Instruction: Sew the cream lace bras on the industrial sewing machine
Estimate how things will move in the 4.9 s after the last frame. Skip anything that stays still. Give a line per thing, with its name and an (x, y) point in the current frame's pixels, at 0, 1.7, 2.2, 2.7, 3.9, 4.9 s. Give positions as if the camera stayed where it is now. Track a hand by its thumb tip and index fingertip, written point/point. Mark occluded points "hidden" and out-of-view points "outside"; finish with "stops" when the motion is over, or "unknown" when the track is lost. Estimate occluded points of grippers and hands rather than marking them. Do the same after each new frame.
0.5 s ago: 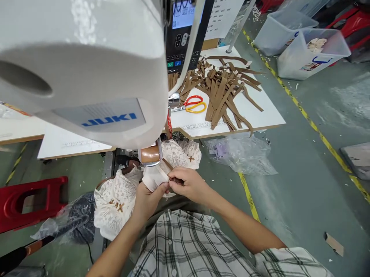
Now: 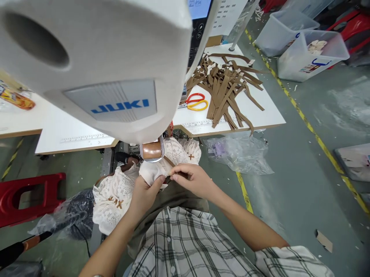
cream lace bra with brown straps: (172, 159) (154, 180) (147, 165) (149, 163) (149, 158) (156, 160)
left hand: (164, 176)/(164, 177) (105, 200)/(135, 164) unknown
right hand: (173, 176)/(169, 177) (167, 181)/(162, 180) (161, 155)/(168, 153) (160, 155)/(167, 146) (160, 148)/(156, 149) unknown

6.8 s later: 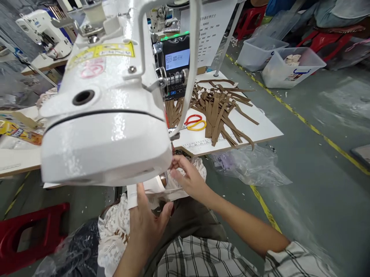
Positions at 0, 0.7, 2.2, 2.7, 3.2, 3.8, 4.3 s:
cream lace bra with brown straps: (169, 186) (190, 183) hidden (192, 181) (179, 186) (176, 188) (176, 189)
red and yellow scissors: (192, 124) (192, 124) hidden (213, 184) (189, 213) (189, 216) (187, 216)
left hand: (169, 202)/(141, 181) (184, 218)/(188, 207) unknown
right hand: (169, 172)/(168, 162) (187, 216)/(190, 224) unknown

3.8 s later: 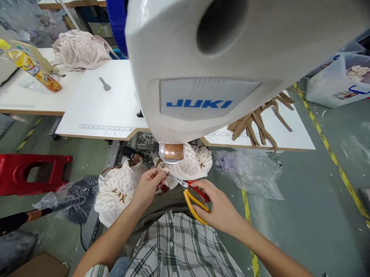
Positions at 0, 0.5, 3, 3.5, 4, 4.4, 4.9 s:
cream lace bra with brown straps: (186, 164) (186, 165) (173, 161) (174, 161) (181, 159) (186, 159) (181, 159)
red and yellow scissors: (190, 192) (188, 192) hidden hidden hidden (221, 103) (221, 103)
left hand: (167, 171)/(165, 178) (166, 171)/(165, 179) (171, 171)/(168, 149) (170, 171)/(169, 150) (172, 171)/(170, 149) (175, 171)/(171, 149) (171, 170)/(162, 147)
right hand: (195, 204)/(190, 188) (190, 197)/(185, 186) unknown

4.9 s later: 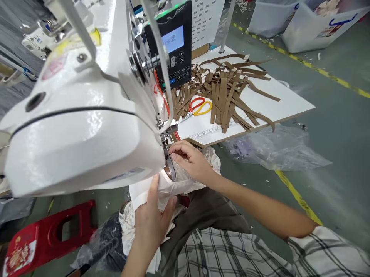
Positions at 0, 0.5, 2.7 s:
cream lace bra with brown straps: (173, 183) (177, 182) (209, 162)
left hand: (170, 196)/(154, 176) (169, 196)/(144, 176) unknown
right hand: (173, 154)/(169, 154) (176, 165)/(175, 161) (289, 141)/(290, 141)

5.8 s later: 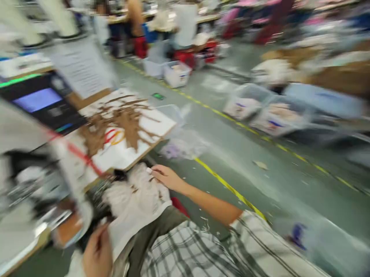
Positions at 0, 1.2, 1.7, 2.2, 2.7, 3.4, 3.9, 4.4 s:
cream lace bra with brown straps: (138, 202) (95, 245) (99, 230) (95, 234) (91, 233) (90, 246) (91, 242) (83, 264)
left hand: (123, 219)/(121, 212) (85, 268)/(93, 261) (84, 270)/(88, 270) (78, 274)/outside (81, 269)/(86, 263) (78, 269)/(80, 263) (79, 266)/(82, 262) (64, 263)/(72, 257)
right hand: (148, 173)/(149, 175) (98, 259)/(100, 261) (94, 272)/outside (90, 274)/outside (84, 274)/outside (86, 244)/(96, 248) (90, 253)/(91, 259) (70, 252)/(75, 254)

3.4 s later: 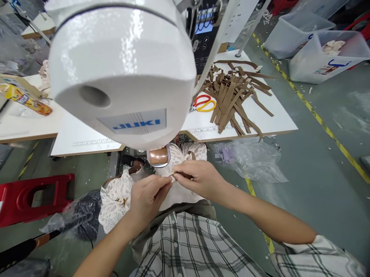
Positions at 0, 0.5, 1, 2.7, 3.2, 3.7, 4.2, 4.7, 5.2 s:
cream lace bra with brown straps: (180, 177) (181, 175) (176, 185) (177, 165) (181, 164) (175, 166) (177, 178) (163, 192) (173, 185)
left hand: (167, 184)/(171, 182) (169, 183)/(171, 182) (162, 172)/(164, 172) (154, 163)/(159, 152) (154, 163)/(159, 152) (152, 163)/(152, 156) (157, 181)/(159, 174) (132, 181)/(132, 188) (147, 178)/(151, 185)
right hand: (178, 173)/(183, 182) (178, 182)/(178, 186) (170, 169)/(172, 174) unknown

